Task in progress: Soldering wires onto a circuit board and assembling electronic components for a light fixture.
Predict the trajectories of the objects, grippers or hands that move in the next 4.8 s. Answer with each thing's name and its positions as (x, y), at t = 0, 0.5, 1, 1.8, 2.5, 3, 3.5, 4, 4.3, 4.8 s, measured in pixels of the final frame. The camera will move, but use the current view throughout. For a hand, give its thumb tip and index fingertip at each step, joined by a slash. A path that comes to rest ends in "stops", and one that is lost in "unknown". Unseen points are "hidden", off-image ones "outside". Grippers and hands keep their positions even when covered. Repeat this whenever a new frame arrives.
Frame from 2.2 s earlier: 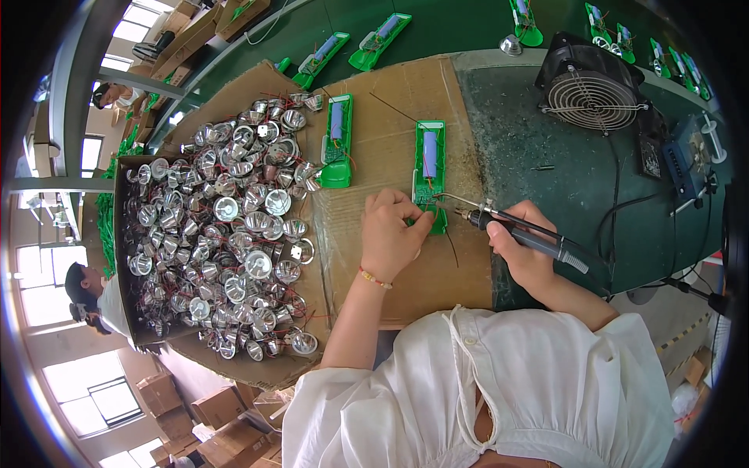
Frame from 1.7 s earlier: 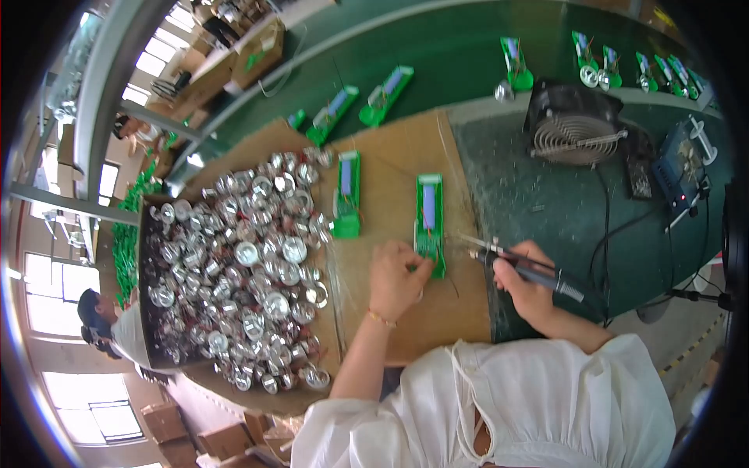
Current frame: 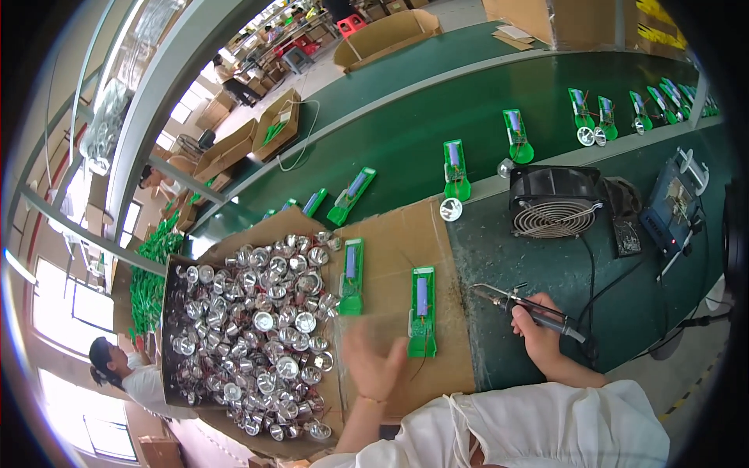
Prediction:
soldering iron with solder feeder: (536, 312) (535, 313) (533, 316) (531, 325) (494, 345) (495, 346) (505, 345) stops
silver reflector cup with wires: hidden (329, 352) (363, 361) (411, 368) (411, 368) (411, 368) (411, 368) (411, 368) hidden hidden
left hand: (403, 339)/(365, 315) (347, 342)/(321, 334) (379, 356)/(357, 347) (378, 350)/(377, 338) (417, 331)/(410, 336) (420, 332)/(413, 337) (418, 333)/(408, 333) (419, 348)/(410, 351) (409, 356)/(402, 355) (413, 340)/(413, 337)
right hand: (515, 307)/(522, 308) (514, 304)/(519, 304) (515, 307)/(520, 308) (513, 316)/(519, 313) (469, 344)/(477, 337) (469, 344)/(478, 340) (480, 341)/(488, 336) stops

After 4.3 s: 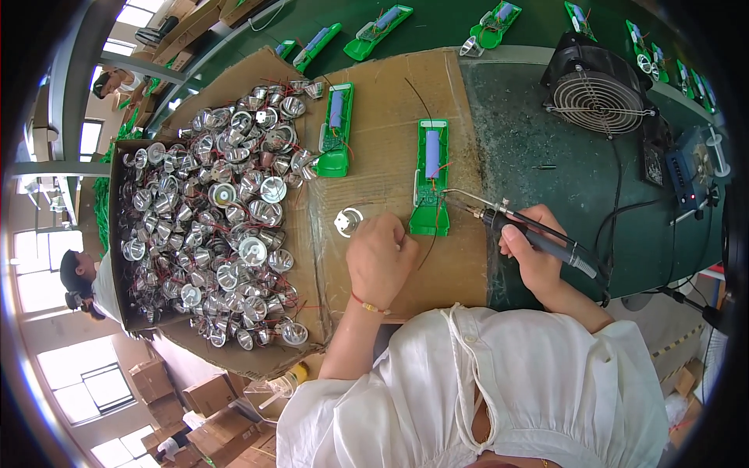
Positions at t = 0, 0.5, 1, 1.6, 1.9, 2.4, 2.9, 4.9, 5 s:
soldering iron with solder feeder: (534, 236) (533, 241) (530, 242) (537, 238) (544, 237) (561, 237) (560, 236) (568, 255) (559, 259)
green lamp housing with battery: (431, 177) (431, 177) (431, 177) (431, 177) (431, 177) (427, 170) (444, 44) (492, 21) (492, 21)
silver reflector cup with wires: (349, 222) (349, 222) (349, 222) (349, 222) (349, 222) (349, 222) hidden (398, 269) (399, 266)
left hand: (406, 234)/(398, 233) (417, 213)/(415, 209) (426, 213)/(420, 215) (427, 213)/(422, 216) (427, 212)/(422, 215) (431, 206)/(405, 215) (452, 65)/(414, 76) (406, 231)/(401, 226) (409, 232)/(405, 227)
right hand: (506, 225)/(512, 221) (503, 230)/(510, 225) (497, 232)/(506, 226) (509, 227)/(515, 222) (518, 224)/(525, 220) (537, 224)/(544, 216) (529, 221)/(537, 217) (546, 243)/(552, 235) (536, 248)/(543, 239)

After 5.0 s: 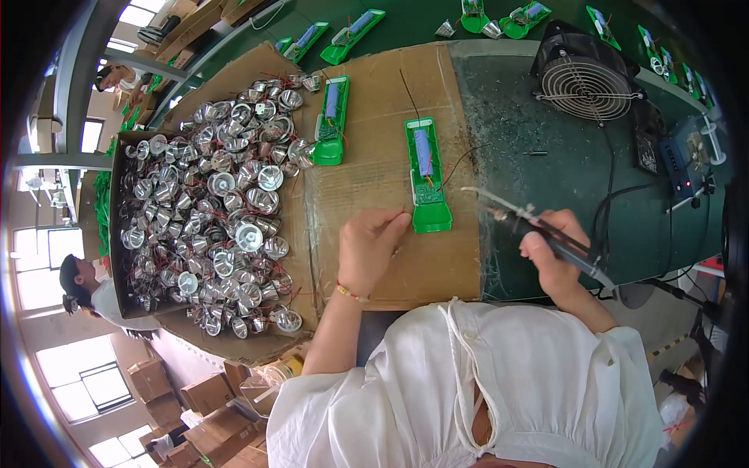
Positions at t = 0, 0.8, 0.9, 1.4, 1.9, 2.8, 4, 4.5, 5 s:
soldering iron with solder feeder: (552, 241) (531, 236) (536, 237) (524, 234) (529, 229) (546, 214) (555, 220) (527, 245) (527, 244)
silver reflector cup with wires: (393, 250) hidden hidden hidden hidden (418, 31) stops
silver reflector cup with wires: hidden hidden hidden hidden hidden hidden (312, 181) (342, 206) (374, 232)
left hand: (403, 217)/(400, 213) (423, 212)/(419, 216) (424, 212)/(419, 216) (421, 205)/(416, 212) (420, 204)/(415, 214) (386, 36)/(364, 36) (310, 154)/(316, 156) (413, 228)/(408, 230) (414, 226)/(408, 229)
right hand: (529, 230)/(536, 222) (500, 226)/(508, 222) (506, 224)/(513, 220) (495, 224)/(504, 218) (497, 216)/(503, 213) (524, 199)/(530, 199) (527, 207)/(531, 204) (492, 238)/(503, 230) (494, 234)/(503, 228)

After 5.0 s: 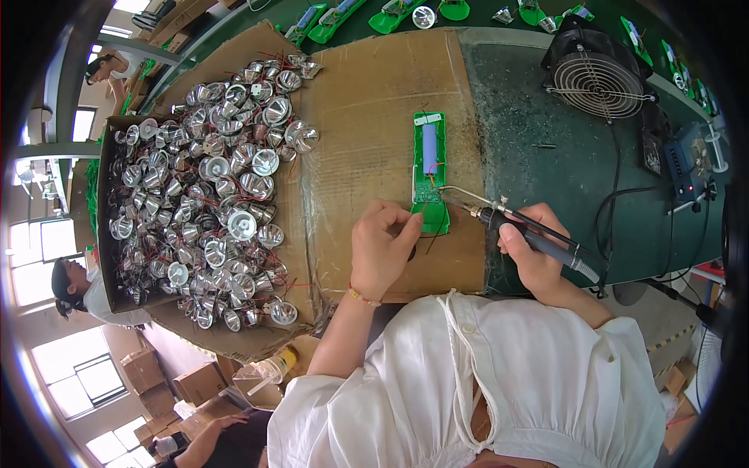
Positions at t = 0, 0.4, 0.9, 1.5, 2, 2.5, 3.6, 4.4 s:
soldering iron with solder feeder: (535, 239) (537, 239) (540, 238) (525, 232) (531, 229) (535, 223) (556, 220) (556, 224)
silver reflector cup with wires: (375, 222) (401, 244) hidden hidden hidden hidden hidden hidden
left hand: (417, 216)/(410, 219) (424, 231)/(416, 214) (427, 242)/(423, 234) (412, 209)/(405, 213) (410, 206)/(404, 209) (424, 204)/(417, 208) (416, 206)/(410, 212) (410, 210)/(403, 215)

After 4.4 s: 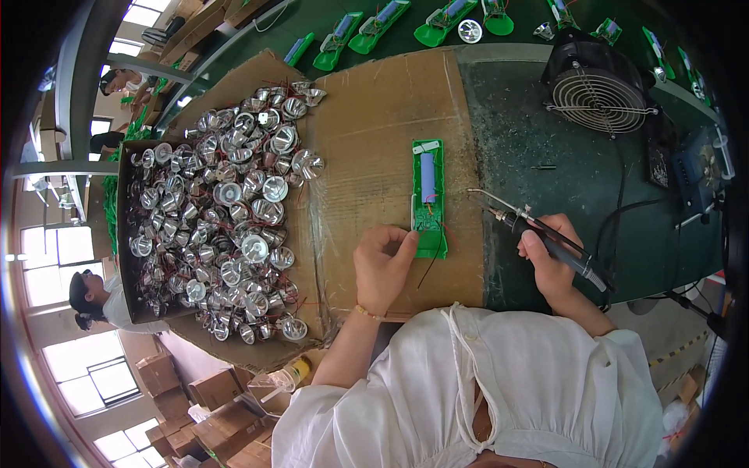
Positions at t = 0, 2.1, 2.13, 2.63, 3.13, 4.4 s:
soldering iron with solder feeder: (552, 247) (548, 230) (548, 232) (553, 233) (556, 223) (575, 200)
green lamp housing with battery: (428, 199) (406, 7) (408, 7) (424, 19) stops
green lamp housing with battery: (445, 20) (445, 20) (445, 20) (468, 20) (436, 169) (436, 169)
silver reflector cup with wires: hidden (413, 41) (415, 41) (429, 33) (449, 22) (449, 22)
left hand: (411, 234)/(405, 239) (413, 28)/(405, 33) (414, 23)/(405, 27) (445, 39)/(429, 43) (409, 177)/(401, 189) (367, 182)/(346, 191)
right hand: (525, 232)/(532, 226) (524, 223)/(533, 220) (522, 225)/(532, 221) (524, 218)/(531, 217) (531, 207)/(535, 208) (568, 195)/(566, 196)

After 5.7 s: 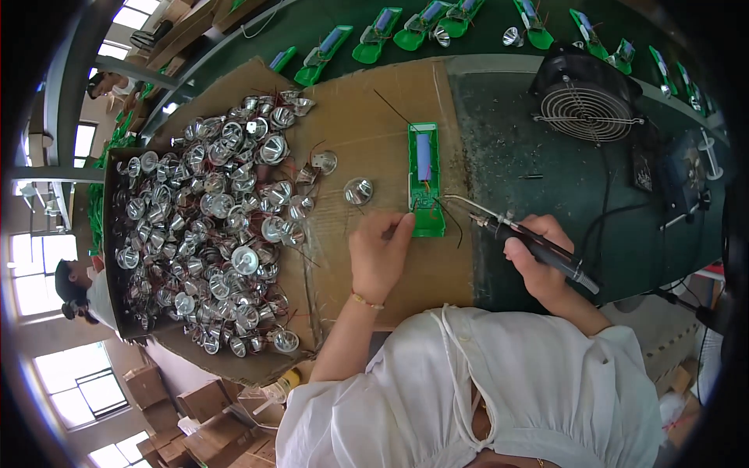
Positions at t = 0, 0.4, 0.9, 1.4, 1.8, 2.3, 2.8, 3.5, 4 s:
soldering iron with solder feeder: (542, 249) (531, 242) (527, 241) (532, 242) (529, 243) (533, 241) (525, 237) (532, 235) (551, 232)
green lamp housing with battery: (425, 179) (425, 179) (425, 179) (425, 179) (425, 179) (425, 179) (425, 179) (425, 179) (460, 108)
left hand: (408, 216)/(404, 219) (415, 219)/(410, 227) (416, 218)/(410, 225) (419, 217)/(414, 229) (419, 217)/(414, 229) (417, 217)/(413, 230) (415, 216)/(409, 223) (414, 213)/(410, 220) (427, 136)/(420, 146)
right hand: (510, 237)/(518, 227) (496, 233)/(504, 226) (494, 230)/(500, 225) (497, 231)/(506, 228) (497, 231)/(505, 226) (500, 228)/(507, 224) (489, 225)/(497, 222) (499, 222)/(506, 217) (522, 218)/(528, 216)

